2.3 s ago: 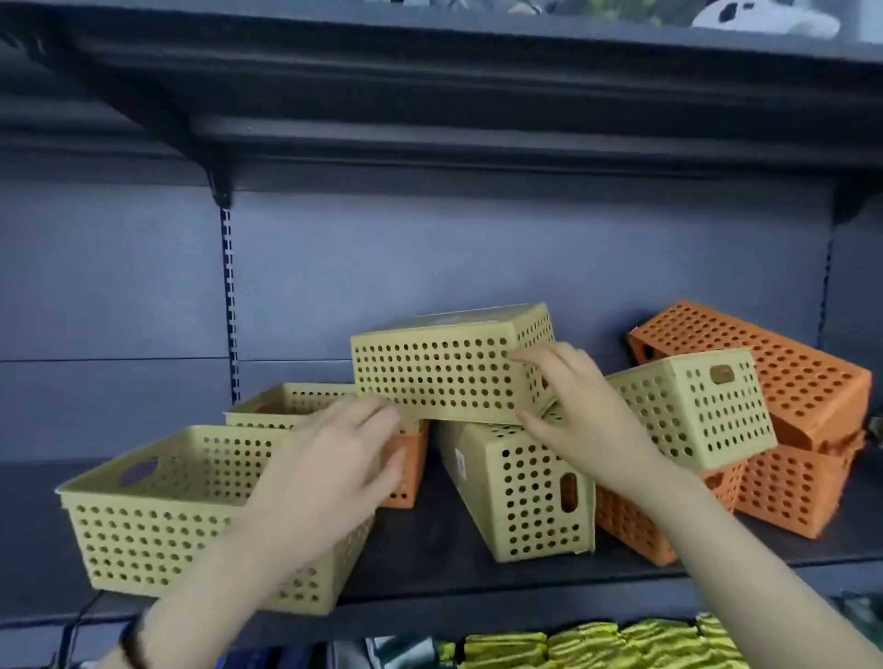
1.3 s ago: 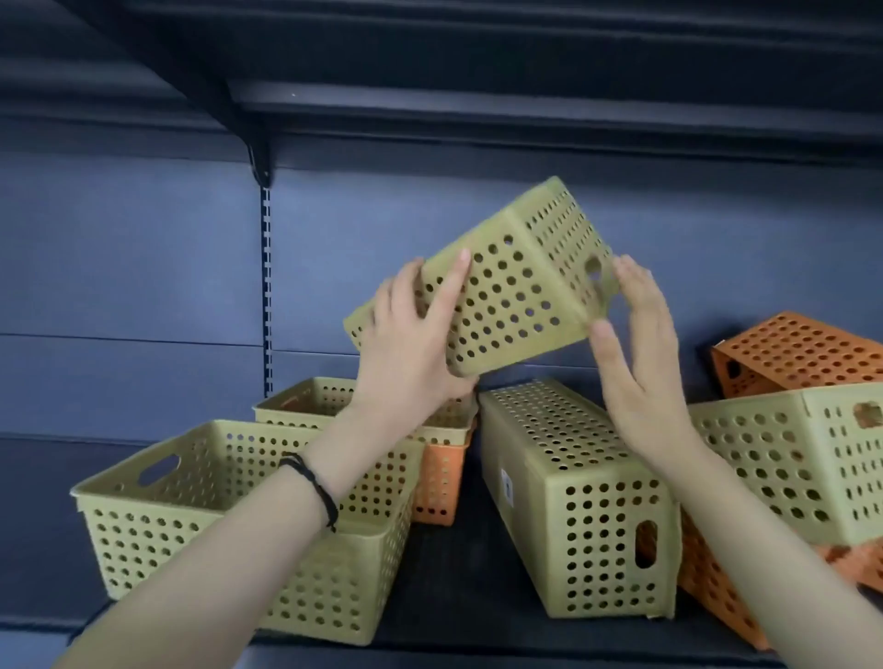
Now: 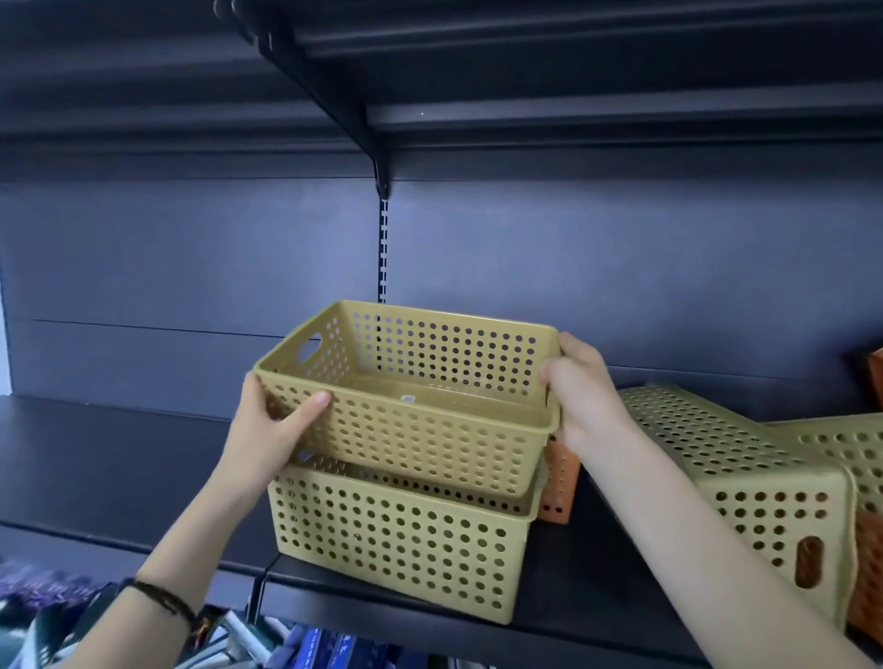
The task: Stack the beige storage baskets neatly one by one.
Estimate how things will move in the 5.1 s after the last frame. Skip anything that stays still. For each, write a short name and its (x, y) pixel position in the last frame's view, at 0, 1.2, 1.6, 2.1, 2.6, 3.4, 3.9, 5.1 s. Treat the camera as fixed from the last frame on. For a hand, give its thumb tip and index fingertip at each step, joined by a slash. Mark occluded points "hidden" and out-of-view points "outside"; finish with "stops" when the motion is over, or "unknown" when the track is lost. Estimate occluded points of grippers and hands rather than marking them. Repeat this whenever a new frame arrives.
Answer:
beige perforated basket: (400, 535) (374, 535) (339, 536) (359, 535) (405, 536) (401, 539) (413, 548) (440, 562)
beige perforated basket: (411, 393) (376, 456) (340, 454) (360, 453) (408, 472) (399, 476) (415, 482) (441, 495)
beige perforated basket: hidden (484, 399) (484, 399) (477, 348) (420, 383) (402, 432) (419, 445) (437, 450)
beige perforated basket: (738, 490) (738, 490) (738, 490) (738, 490) (738, 490) (738, 490) (738, 490) (714, 442)
left hand: (329, 395)/(300, 373) (274, 469)/(255, 444) (244, 465)/(221, 445) (267, 456)/(250, 418) (278, 432)/(252, 382) (288, 430)/(279, 393) (311, 442)/(284, 412) (373, 448)/(249, 420)
right hand: (544, 386)/(518, 346) (541, 414)/(537, 402) (530, 404)/(527, 404) (536, 338)/(535, 332) (487, 341)/(484, 335) (481, 443)/(511, 377) (533, 441)/(514, 405) (743, 412)/(748, 420)

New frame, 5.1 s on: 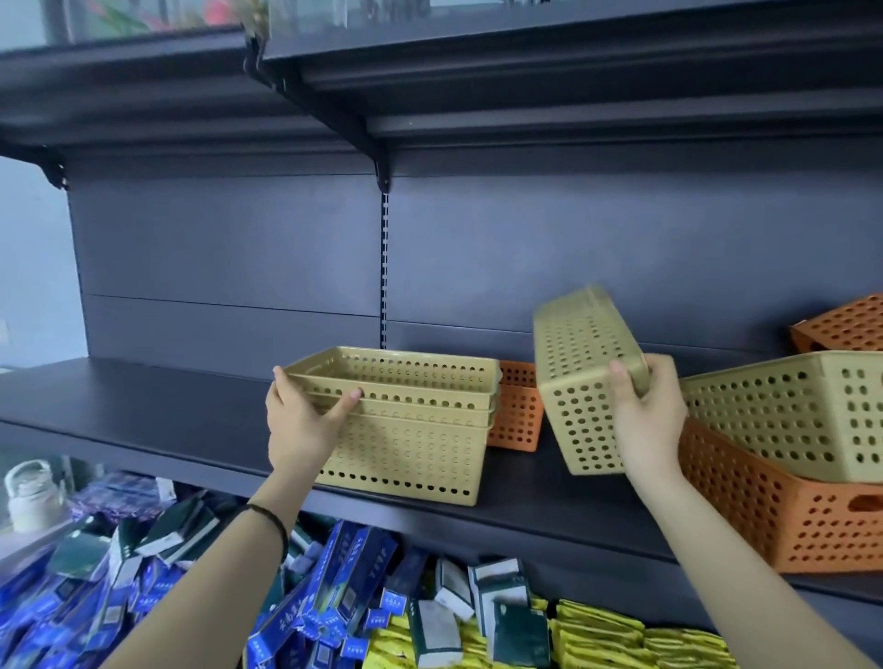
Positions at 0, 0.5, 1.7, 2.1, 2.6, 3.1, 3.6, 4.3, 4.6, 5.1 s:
beige perforated basket: (397, 455) (375, 449) (371, 449) (377, 452) (471, 473) (516, 480) stops
beige perforated basket: (400, 412) (379, 404) (378, 407) (384, 409) (476, 427) (516, 429) stops
beige perforated basket: (397, 382) (375, 385) (379, 392) (386, 393) (477, 409) (516, 412) stops
beige perforated basket: (590, 379) (393, 295) (380, 358) (385, 363) (478, 375) (521, 380) (529, 382) (531, 388) stops
beige perforated basket: (793, 414) (793, 414) (793, 414) (793, 414) (793, 414) (793, 414) (795, 403) (558, 302) (515, 325) (514, 358)
left hand: (359, 385)/(273, 365) (286, 361)/(266, 359) (294, 348)/(304, 358) (307, 356)/(308, 334) (395, 367)/(390, 349) (447, 379)/(428, 390) (467, 384)/(426, 381) (433, 369)/(428, 382) (424, 342)/(387, 318) (439, 353)/(422, 338)
right hand: (617, 360)/(623, 366) (428, 326)/(434, 314) (495, 353)/(476, 337) (503, 375)/(488, 360) (613, 389)/(583, 374) (686, 398)/(678, 365) (799, 375)/(817, 359) (668, 303)/(696, 296) (640, 289)/(654, 283) (622, 373)/(621, 363)

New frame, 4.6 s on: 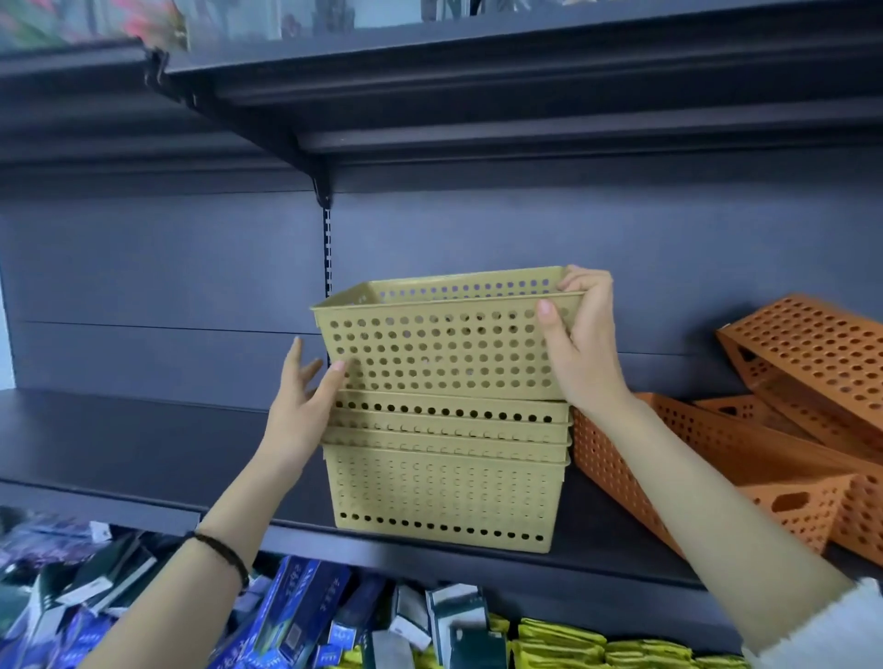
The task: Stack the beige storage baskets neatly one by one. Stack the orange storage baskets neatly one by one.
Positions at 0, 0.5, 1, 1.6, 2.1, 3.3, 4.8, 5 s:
beige perforated basket: (444, 499) (446, 496) (439, 498) (282, 484) (198, 469) (240, 454) stops
beige perforated basket: (444, 446) (446, 444) (441, 443) (281, 436) (199, 423) (239, 410) stops
beige perforated basket: (444, 428) (446, 426) (441, 425) (282, 418) (201, 406) (238, 393) stops
beige perforated basket: (444, 410) (445, 405) (440, 405) (279, 397) (199, 388) (237, 376) stops
beige perforated basket: (448, 338) (447, 371) (442, 372) (285, 366) (205, 359) (236, 351) stops
orange perforated basket: hidden hidden hidden (450, 420) (450, 420) (467, 443) (448, 452) (449, 452)
orange perforated basket: (717, 476) (717, 476) (717, 476) (717, 476) (717, 476) (717, 476) (626, 368) (549, 356)
left hand: (340, 358)/(307, 335) (359, 370)/(346, 354) (368, 441)/(346, 410) (189, 431)/(179, 408) (99, 419)/(81, 399) (243, 459)/(202, 423) (363, 438)/(336, 403) (368, 440)/(345, 409)
right hand: (546, 297)/(562, 291) (541, 381)/(541, 372) (526, 415)/(541, 388) (344, 418)/(384, 376) (254, 419)/(291, 370) (491, 439)/(491, 433) (653, 400)/(635, 371) (589, 378)/(576, 360)

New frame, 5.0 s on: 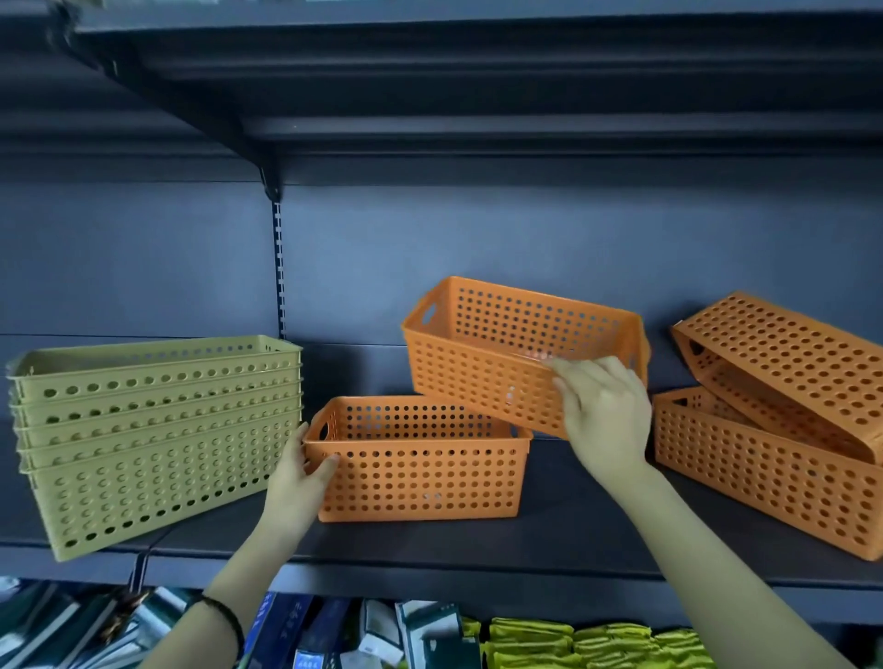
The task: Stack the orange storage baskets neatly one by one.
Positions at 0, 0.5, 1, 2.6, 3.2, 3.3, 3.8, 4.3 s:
orange perforated basket: (419, 461) (420, 479) (450, 477) (509, 477) stops
orange perforated basket: (524, 359) (417, 390) (448, 411) (512, 416) (523, 416) stops
orange perforated basket: (786, 370) (786, 370) (786, 370) outside (591, 290) (544, 306) (511, 373) (515, 360)
left hand: (335, 456)/(307, 423) (335, 454)/(316, 420) (368, 449)/(347, 416) (437, 459)/(426, 419) (484, 310)/(430, 313) (477, 297)/(408, 296) (446, 342)/(392, 328) (433, 362)/(391, 330)
right hand: (567, 380)/(553, 363) (463, 392)/(447, 380) (500, 426)/(482, 408) outside/(840, 305) (674, 288)/(670, 263) (643, 301)/(644, 274) (623, 311)/(621, 295) (586, 369)/(610, 335)

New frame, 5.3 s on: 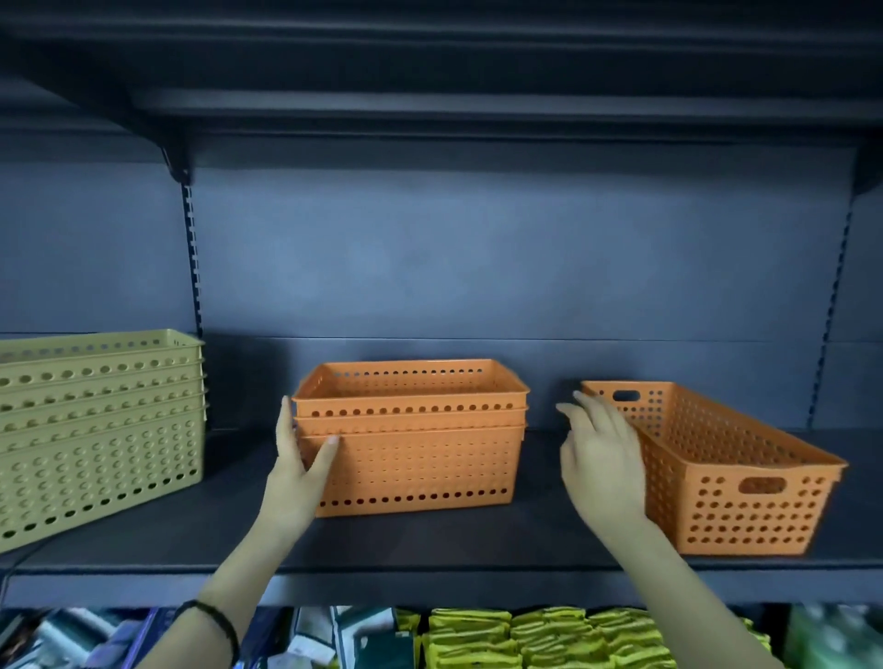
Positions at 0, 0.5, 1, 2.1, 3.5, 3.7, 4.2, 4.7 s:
orange perforated basket: (414, 472) (411, 472) (408, 473) (403, 466) (400, 473) (399, 471) (402, 474) (400, 512)
orange perforated basket: (414, 421) (414, 422) (414, 423) (402, 414) (394, 422) (394, 422) (399, 428) (398, 457)
orange perforated basket: (411, 389) (413, 389) (415, 390) (401, 401) (390, 402) (390, 402) (397, 410) (396, 437)
orange perforated basket: (711, 466) (709, 459) (707, 451) (417, 345) (401, 362) (399, 367) (401, 373) (401, 392)

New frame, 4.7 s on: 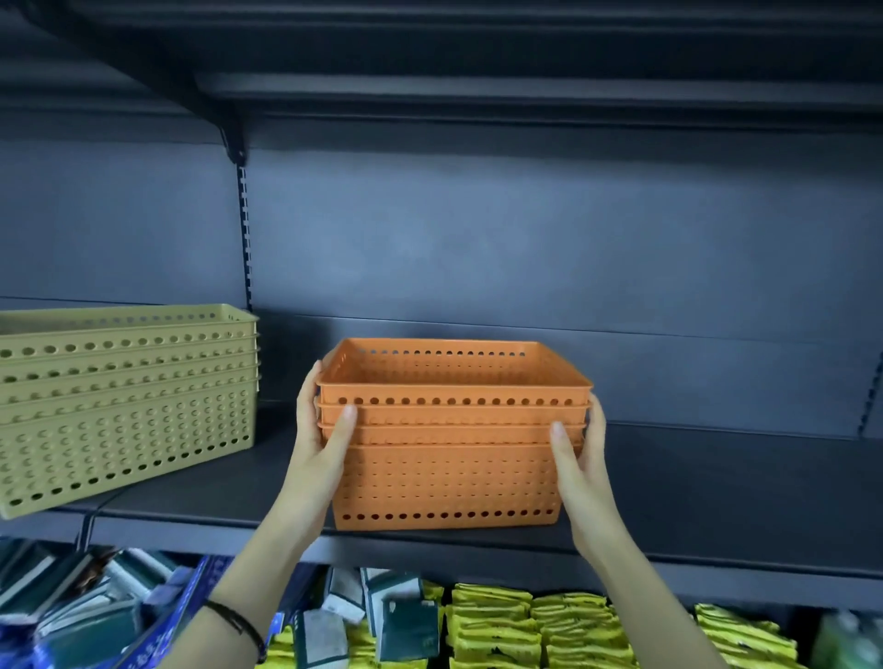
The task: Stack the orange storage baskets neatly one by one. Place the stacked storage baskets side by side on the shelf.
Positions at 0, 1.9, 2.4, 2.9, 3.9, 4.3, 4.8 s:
orange perforated basket: (447, 486) hidden outside outside outside stops
orange perforated basket: (450, 435) hidden outside outside outside stops
orange perforated basket: (451, 415) hidden outside outside outside stops
orange perforated basket: (453, 374) hidden outside outside outside stops

